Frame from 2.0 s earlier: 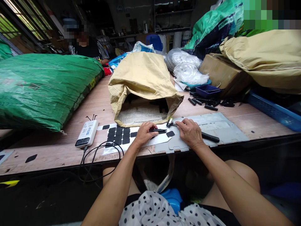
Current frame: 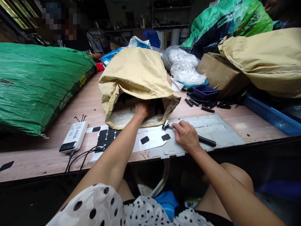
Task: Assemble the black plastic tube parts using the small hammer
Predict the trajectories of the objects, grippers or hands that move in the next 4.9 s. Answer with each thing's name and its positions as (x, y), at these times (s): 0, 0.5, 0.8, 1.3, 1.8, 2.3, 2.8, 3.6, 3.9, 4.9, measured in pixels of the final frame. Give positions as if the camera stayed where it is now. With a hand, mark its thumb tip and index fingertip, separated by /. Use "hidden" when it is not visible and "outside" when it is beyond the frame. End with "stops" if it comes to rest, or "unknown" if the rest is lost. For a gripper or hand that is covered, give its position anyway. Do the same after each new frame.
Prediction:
small hammer with black handle: (190, 134) (190, 135) (189, 135) (179, 140) (176, 141) (188, 138) (191, 137) stops
black plastic tube: hidden (153, 132) (153, 132) (152, 131) (151, 131) (153, 132) (152, 132) (161, 186) hidden hidden
left hand: (150, 108)/(150, 103) (154, 135)/(154, 129) (153, 135)/(151, 131) (153, 134)/(152, 130) (153, 134)/(152, 131) (152, 135)/(152, 131) (151, 136)/(150, 132) (159, 183)/(159, 185) (157, 174)/(156, 177) unknown
right hand: (175, 129)/(172, 126) (175, 129)/(173, 126) (176, 129)/(173, 126) (169, 133)/(162, 125) (164, 135)/(157, 128) (177, 130)/(172, 123) (179, 129)/(176, 125) stops

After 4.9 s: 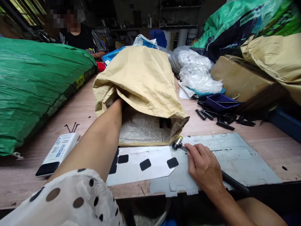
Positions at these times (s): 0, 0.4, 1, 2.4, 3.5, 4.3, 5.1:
small hammer with black handle: (208, 167) (207, 165) (208, 165) (206, 164) (191, 195) (207, 166) (207, 164)
black plastic tube: hidden hidden hidden (142, 151) (154, 158) (156, 159) (164, 169)
bunch of black plastic tubes: hidden hidden (152, 124) (144, 136) stops
right hand: (190, 153)/(186, 145) (190, 153)/(185, 145) (190, 153)/(185, 146) (189, 153)/(186, 145) (174, 176)/(164, 162) (192, 153)/(185, 145) (190, 152)/(185, 144)

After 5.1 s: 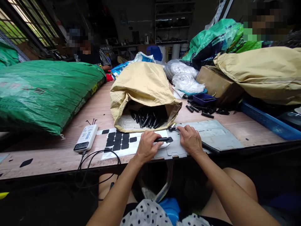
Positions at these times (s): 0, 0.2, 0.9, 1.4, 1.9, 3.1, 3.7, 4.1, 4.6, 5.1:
small hammer with black handle: (193, 139) (193, 140) (193, 139) (193, 139) (193, 140) (182, 143) (190, 139) stops
black plastic tube: (162, 139) (173, 174) hidden hidden hidden hidden hidden hidden hidden hidden
black plastic tube: hidden hidden hidden (135, 116) (157, 135) (157, 135) (156, 135) (157, 136) (169, 166) (161, 175)
left hand: (163, 143)/(163, 140) (173, 179)/(174, 174) (152, 129)/(153, 132) (137, 118)/(135, 119) (157, 138)/(156, 135) (156, 138)/(156, 134) (155, 138)/(155, 135) (157, 139)/(156, 136) (166, 169)/(166, 164) (164, 182)/(164, 177)
right hand: (181, 133)/(178, 128) (181, 133)/(178, 128) (181, 132)/(178, 128) (181, 132)/(178, 128) (181, 132)/(178, 128) (174, 135)/(169, 128) (178, 132)/(174, 127) stops

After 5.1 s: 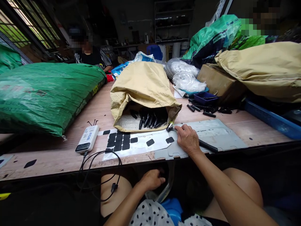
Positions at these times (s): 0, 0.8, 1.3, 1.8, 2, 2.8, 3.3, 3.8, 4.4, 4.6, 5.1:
small hammer with black handle: (191, 139) (191, 138) (190, 138) (178, 143) (177, 143) (187, 139) (192, 136) stops
black plastic tube: hidden (143, 124) (157, 135) (157, 134) (156, 135) (158, 135) (157, 135) (157, 135) (167, 174) (167, 177) hidden
left hand: (166, 182)/(166, 177) (146, 126)/(145, 124) (158, 138)/(158, 134) (158, 137)/(157, 134) (157, 138)/(157, 134) (157, 138)/(157, 134) (157, 138)/(158, 134) (157, 138)/(157, 134) (168, 178)/(167, 176) (165, 182)/(165, 181) (152, 135)/(153, 134)
right hand: (179, 132)/(175, 128) (178, 132)/(175, 128) (179, 131)/(175, 126) (169, 135)/(163, 128) (167, 135)/(161, 129) (177, 132)/(172, 126) (180, 130)/(175, 126) (180, 130)/(176, 127) stops

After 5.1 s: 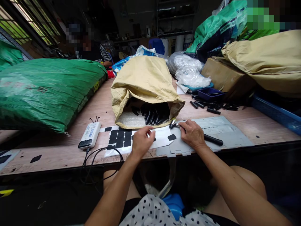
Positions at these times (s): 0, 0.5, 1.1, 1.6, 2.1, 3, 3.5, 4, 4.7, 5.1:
small hammer with black handle: (196, 133) (195, 133) (195, 135) (180, 143) (189, 137) (194, 132) stops
black plastic tube: hidden (144, 118) (159, 132) (155, 132) (160, 131) (159, 133) (159, 135) hidden hidden hidden
black plastic tube: hidden hidden hidden hidden hidden hidden hidden hidden (144, 115) (159, 128)
left hand: (154, 132)/(155, 131) (148, 120)/(146, 119) (158, 135)/(157, 132) (159, 134)/(158, 132) (158, 135)/(158, 131) (156, 136)/(156, 131) (157, 142)/(155, 138) (158, 172)/(157, 177) (146, 117)/(145, 117) (154, 130)/(154, 127)
right hand: (182, 127)/(179, 125) (182, 127)/(179, 125) (182, 128)/(178, 123) (168, 134)/(161, 129) (179, 128)/(173, 122) (181, 127)/(177, 123) stops

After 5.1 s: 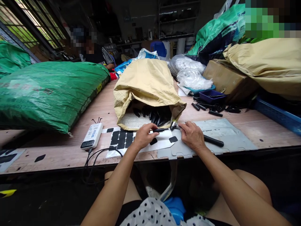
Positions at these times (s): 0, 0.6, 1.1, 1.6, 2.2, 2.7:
small hammer with black handle: (197, 134) (187, 140) (185, 143) (197, 134) stops
black plastic tube: (160, 130) (161, 133) (162, 133) (162, 132) (163, 132) (156, 171)
left hand: (156, 132)/(156, 129) (160, 136)/(160, 133) (160, 136)/(161, 132) (159, 132)/(159, 134) (158, 132)/(158, 137) (160, 171)/(158, 178)
right hand: (182, 129)/(179, 126) (176, 131)/(170, 124) (173, 135)/(167, 129) (183, 127)/(178, 124) stops

